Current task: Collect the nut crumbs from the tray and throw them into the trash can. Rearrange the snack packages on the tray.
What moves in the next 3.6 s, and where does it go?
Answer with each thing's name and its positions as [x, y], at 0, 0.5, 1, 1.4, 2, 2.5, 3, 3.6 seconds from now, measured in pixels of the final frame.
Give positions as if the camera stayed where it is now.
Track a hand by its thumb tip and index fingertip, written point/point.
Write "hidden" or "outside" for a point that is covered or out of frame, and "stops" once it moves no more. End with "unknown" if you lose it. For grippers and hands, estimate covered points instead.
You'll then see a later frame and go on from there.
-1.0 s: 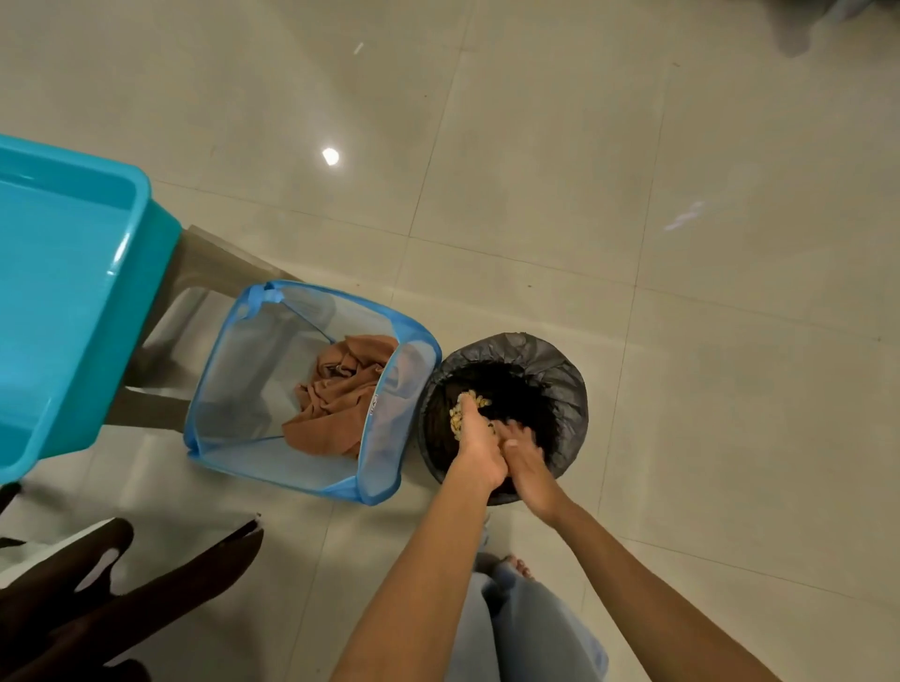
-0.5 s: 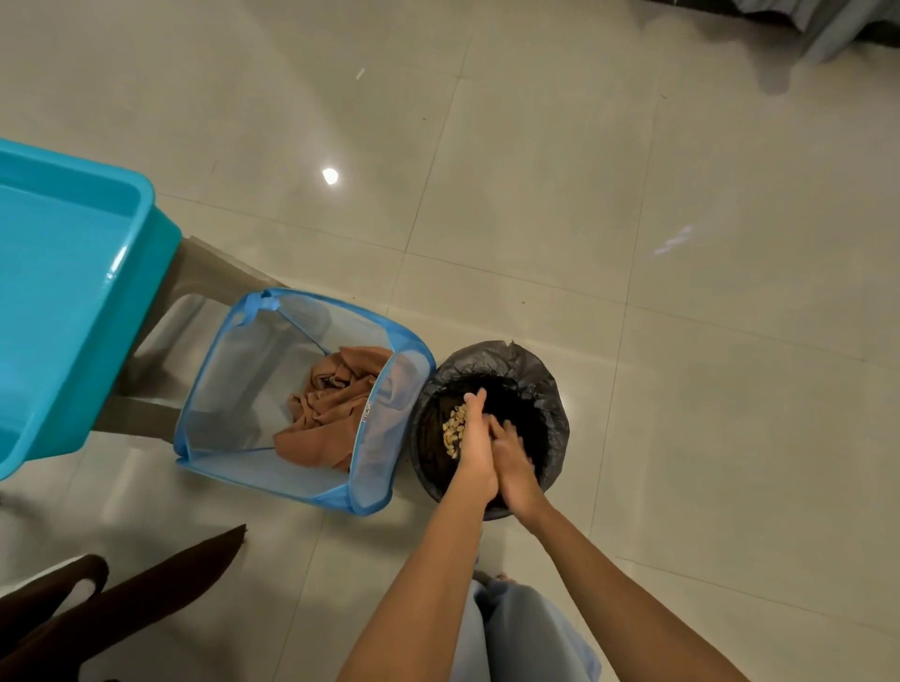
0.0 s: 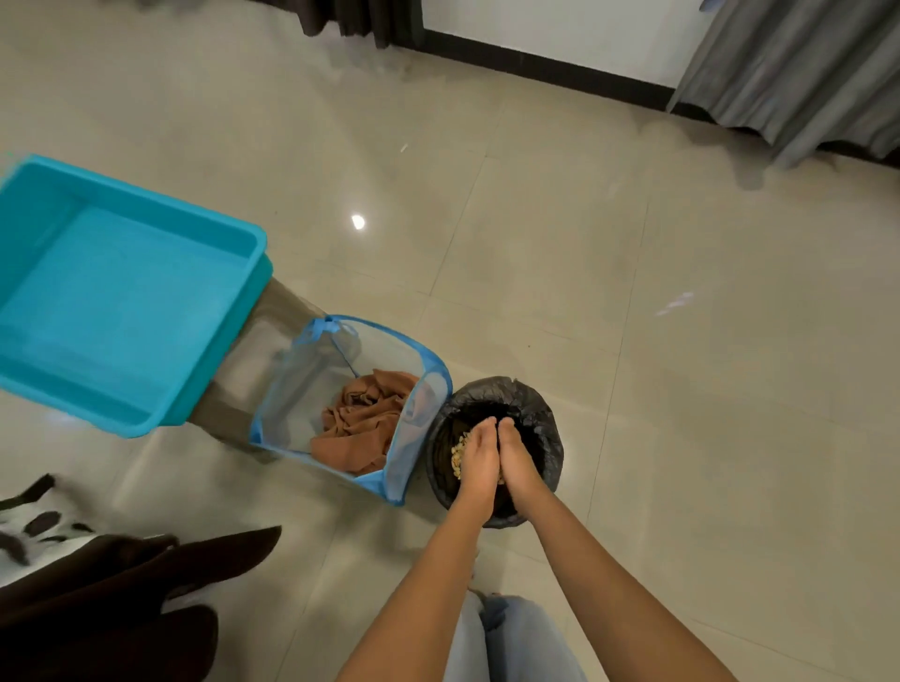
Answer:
left hand: [498, 425]/[499, 422] [79, 484]/[102, 477] outside outside outside unknown
right hand: [496, 421]/[475, 430] [131, 408]/[140, 444] outside outside outside unknown

